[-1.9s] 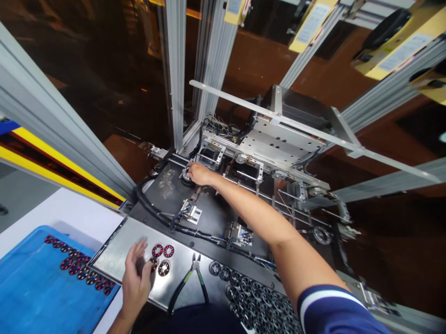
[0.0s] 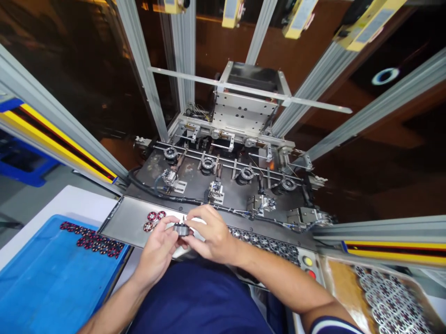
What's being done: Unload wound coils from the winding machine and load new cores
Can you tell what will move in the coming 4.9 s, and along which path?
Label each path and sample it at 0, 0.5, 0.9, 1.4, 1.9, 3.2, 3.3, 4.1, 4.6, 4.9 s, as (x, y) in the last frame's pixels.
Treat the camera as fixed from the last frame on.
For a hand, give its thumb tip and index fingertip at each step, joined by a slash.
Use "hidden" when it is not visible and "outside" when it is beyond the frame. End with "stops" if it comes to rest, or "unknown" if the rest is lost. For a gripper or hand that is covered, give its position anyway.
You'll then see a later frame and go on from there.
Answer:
dark metal stator core: (182, 229) (176, 233) (201, 187) (217, 156) (207, 161) stops
dark metal stator core: hidden hidden hidden hidden hidden hidden hidden (223, 261) (228, 260) (253, 177)
left hand: (174, 232)/(175, 221) (188, 248)/(194, 219) (187, 250)/(193, 222) (140, 219)/(130, 212) (140, 219)/(130, 212) (206, 253)/(212, 247) (211, 257)/(218, 252) (210, 260)/(210, 246) (208, 262)/(219, 245) (211, 247)/(219, 239)

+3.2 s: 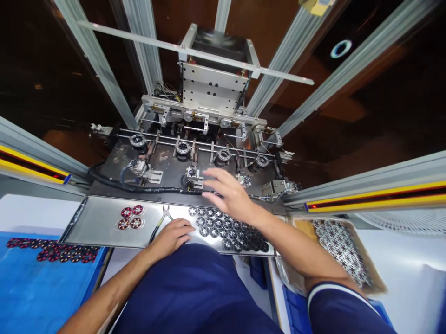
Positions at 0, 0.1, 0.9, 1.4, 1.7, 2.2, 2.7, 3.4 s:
dark metal stator core: hidden hidden (194, 241) (198, 239) (227, 154) (226, 153) (226, 153) (234, 151)
dark metal stator core: (201, 222) (201, 222) (201, 222) (201, 222) (201, 222) (197, 225) (196, 222) (189, 218)
left hand: (190, 236)/(195, 231) (195, 240)/(202, 233) (189, 243)/(187, 229) (185, 245)/(194, 227) (192, 231)/(199, 221) (192, 232)/(195, 226) (195, 228)/(196, 220) (185, 224)/(182, 212)
right hand: (205, 195)/(204, 184) (212, 211)/(210, 200) (193, 244)/(188, 229) (205, 247)/(197, 248) (224, 165)/(220, 170) (227, 155)/(226, 157) (225, 155)/(226, 159) (198, 230)/(188, 207)

